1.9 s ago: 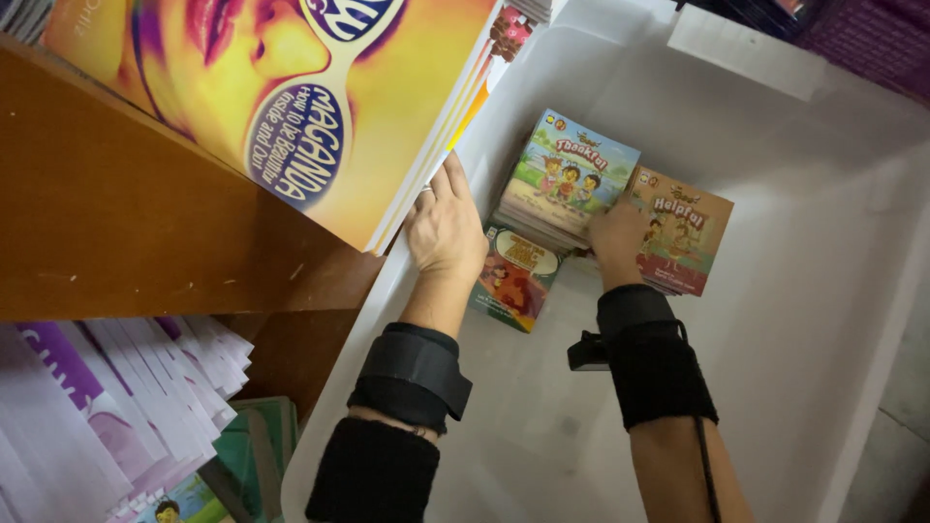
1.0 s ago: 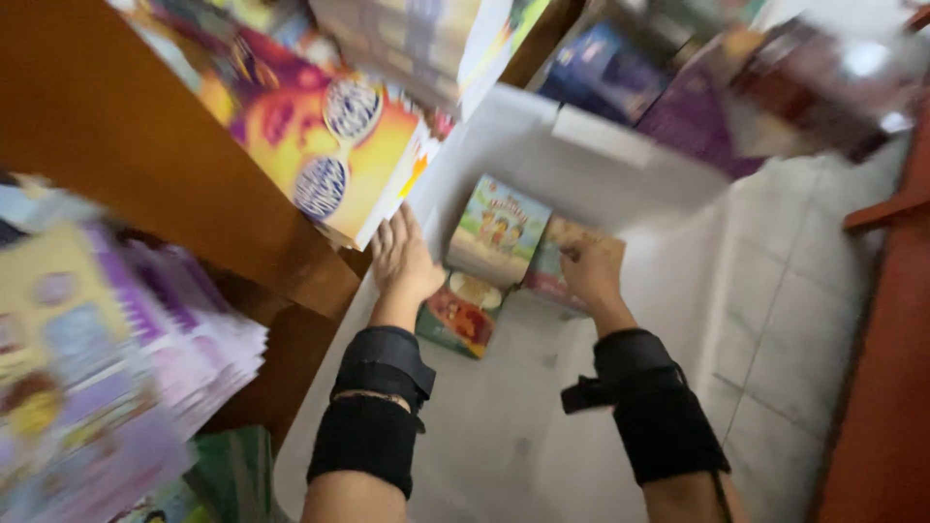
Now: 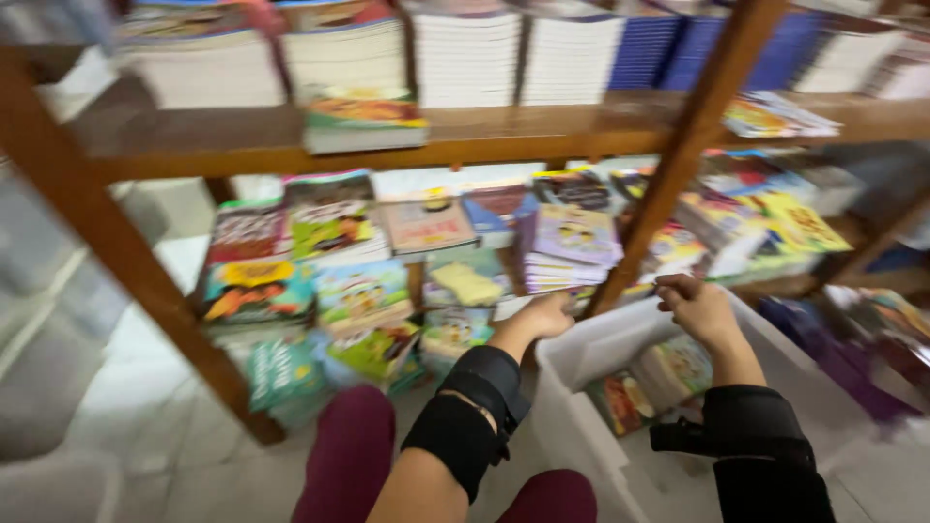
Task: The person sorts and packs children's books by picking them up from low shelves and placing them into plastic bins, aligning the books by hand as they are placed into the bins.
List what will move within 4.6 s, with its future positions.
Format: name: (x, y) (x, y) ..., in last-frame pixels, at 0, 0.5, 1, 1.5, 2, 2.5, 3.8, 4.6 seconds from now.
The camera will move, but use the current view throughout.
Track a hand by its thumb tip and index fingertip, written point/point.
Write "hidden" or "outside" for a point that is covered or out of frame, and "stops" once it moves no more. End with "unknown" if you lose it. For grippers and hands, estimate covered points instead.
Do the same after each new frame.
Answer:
bunch of light blue Thankful books: (362, 295) (362, 295) (368, 298) (364, 301) (364, 307) (366, 331) (369, 326) (358, 304)
left hand: (569, 322)/(575, 305) (403, 312)/(401, 297) (349, 346)/(350, 343) (355, 342)/(342, 328) (353, 349)/(341, 342) (354, 357)/(348, 345) (359, 353)/(354, 338) (340, 318)/(329, 294)
right hand: (662, 290)/(657, 284) (489, 333)/(482, 323) (421, 320)/(427, 304) (415, 329)/(426, 314) (415, 336)/(423, 321) (430, 339)/(437, 337) (420, 342)/(432, 327) (410, 304)/(411, 295)

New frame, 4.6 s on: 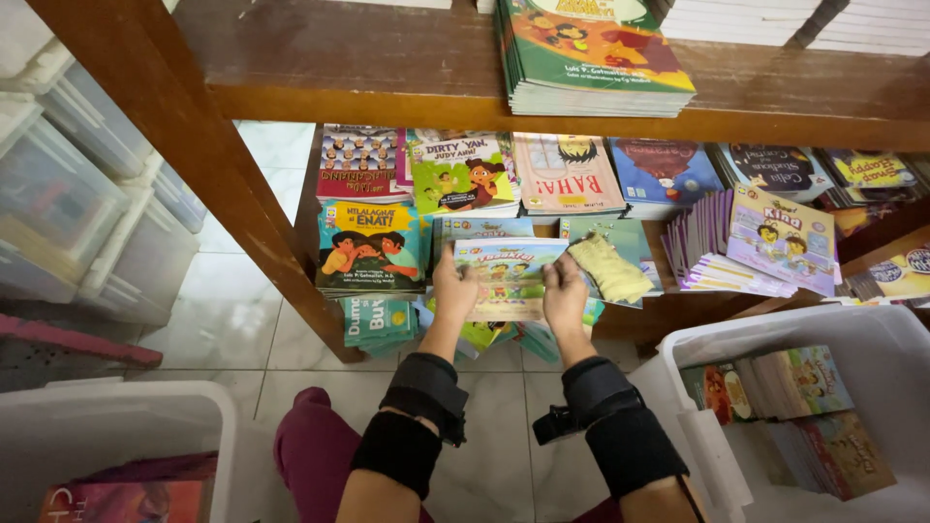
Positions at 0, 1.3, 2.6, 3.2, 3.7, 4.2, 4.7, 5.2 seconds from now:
bunch of light blue Thankful books: (509, 270) (884, 289) (811, 385) (798, 371) (802, 368) (803, 367) (821, 362) (821, 362)
left hand: (468, 267)/(459, 238) (818, 268)/(834, 260) (793, 316)/(807, 283) (783, 324)/(803, 289) (783, 324)/(804, 290) (779, 323)/(799, 288) (801, 354)/(800, 318) (894, 368)/(877, 336)
right hand: (549, 265)/(551, 254) outside (814, 422)/(827, 418) (807, 406)/(812, 404) (810, 401)/(820, 402) (813, 399)/(828, 399) (880, 387)/(877, 378) (920, 352)/(910, 333)

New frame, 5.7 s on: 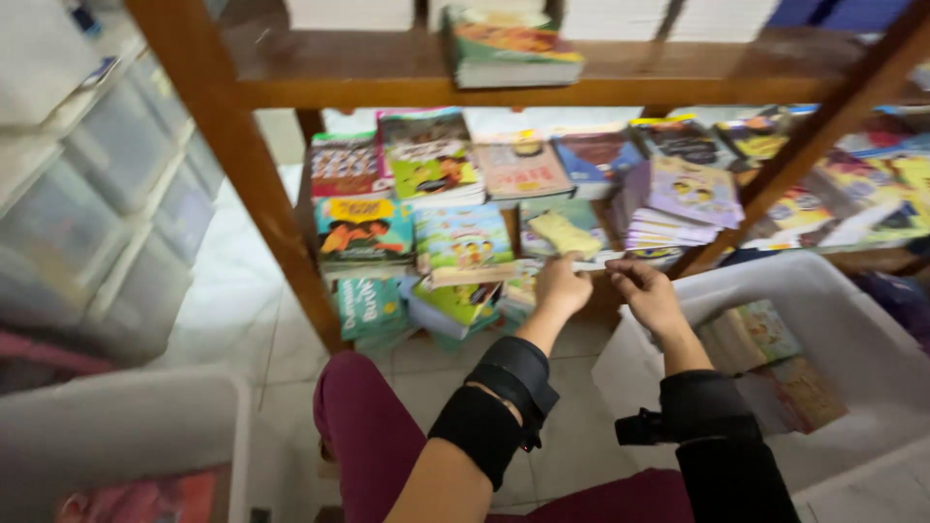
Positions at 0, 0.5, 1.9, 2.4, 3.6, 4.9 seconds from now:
bunch of light blue Thankful books: (465, 243) (466, 260) (474, 296) (486, 277) (476, 261) (887, 376)
left hand: (586, 273)/(584, 257) (441, 298)/(422, 278) (439, 307)/(432, 305) (451, 304)/(435, 284) (443, 264)/(435, 251) (780, 325)/(774, 286)
right hand: (616, 276)/(610, 265) (521, 297)/(528, 284) (511, 305)/(521, 299) (521, 292)/(526, 276) (512, 263)/(514, 252) (896, 418)/(896, 417)

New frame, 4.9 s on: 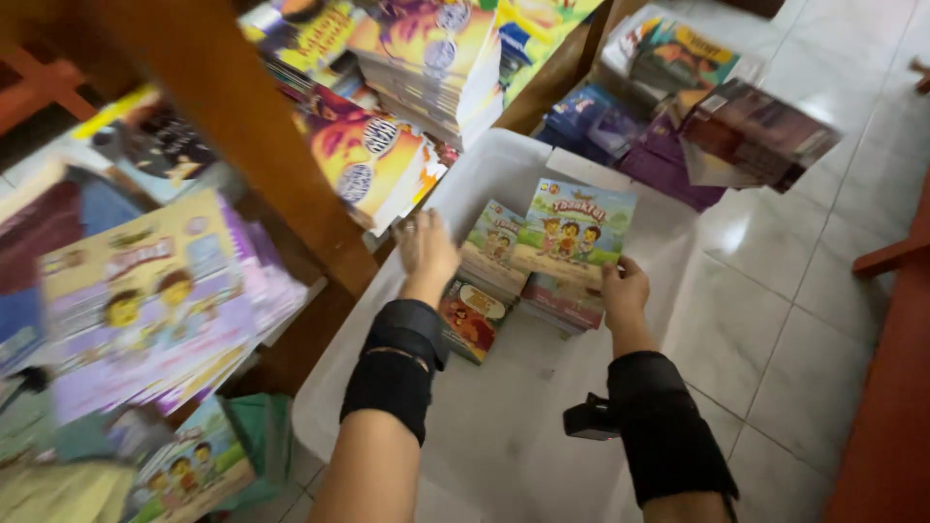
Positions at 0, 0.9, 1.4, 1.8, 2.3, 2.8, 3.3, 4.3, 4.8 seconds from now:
bunch of light blue Thankful books: (574, 232) (512, 230) (512, 229) (511, 227) (503, 238) stops
left hand: (462, 249)/(429, 207) (420, 238)/(410, 217) (423, 240)/(411, 214) (423, 239)/(411, 213) (429, 250)/(411, 208) (443, 314)/(433, 290) outside/(91, 508) outside outside
right hand: (607, 261)/(608, 255) (534, 259)/(537, 260) (533, 262)/(544, 262) (530, 262)/(548, 251) (531, 259)/(542, 254) (488, 266)/(508, 237) (159, 491)/(151, 465) outside/(108, 481) outside/(106, 496)

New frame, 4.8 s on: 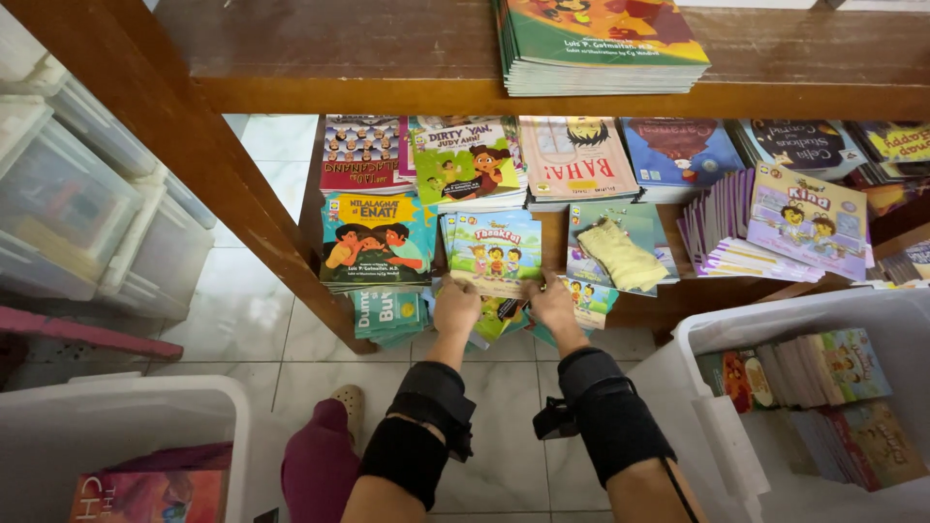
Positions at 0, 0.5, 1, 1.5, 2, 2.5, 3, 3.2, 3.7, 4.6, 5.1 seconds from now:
bunch of light blue Thankful books: (494, 253) (501, 266) (511, 254) (509, 247) (513, 252) (688, 266) outside outside (905, 390) (852, 355) (845, 356)
left hand: (469, 283)/(444, 274) (465, 287)/(458, 281) (486, 277)/(465, 254) (480, 256)/(461, 230) (478, 258)/(463, 233) (633, 248)/(624, 244) outside (863, 359)/(883, 324) (790, 293)/(800, 275) (803, 297)/(815, 274) (800, 297)/(813, 274)
right hand: (528, 280)/(544, 266) (541, 285)/(554, 275) (557, 285)/(568, 266) (544, 247)/(548, 227) (551, 246)/(549, 238) (748, 262)/(753, 241) outside outside (902, 440)/(905, 437) (861, 392)/(859, 396) (854, 393)/(858, 399)

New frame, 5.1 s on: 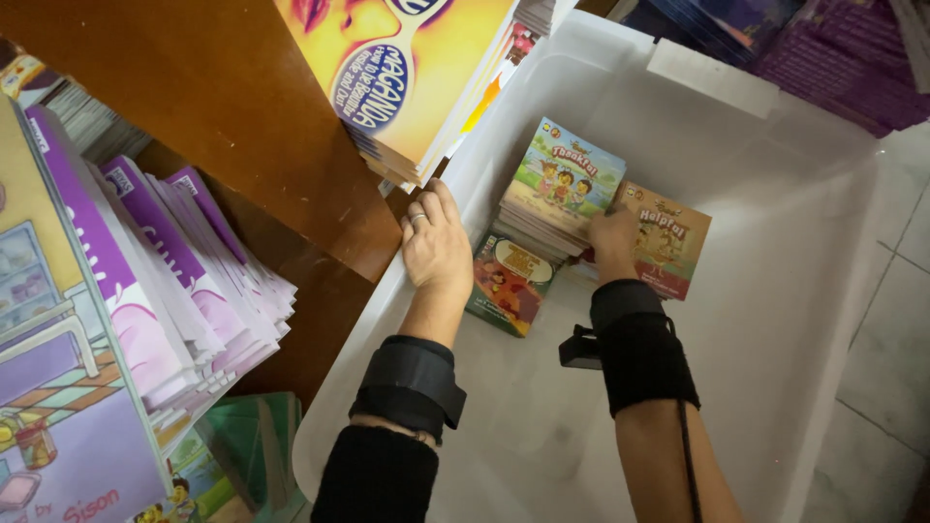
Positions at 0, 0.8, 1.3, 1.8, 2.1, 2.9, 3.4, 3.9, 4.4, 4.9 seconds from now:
bunch of light blue Thankful books: (565, 180) (578, 218) stops
left hand: (446, 217)/(428, 179) (504, 279)/(486, 210) outside outside outside outside outside outside unknown
right hand: (601, 210)/(609, 208) (880, 195)/(890, 147) outside/(429, 512) outside outside outside outside outside unknown

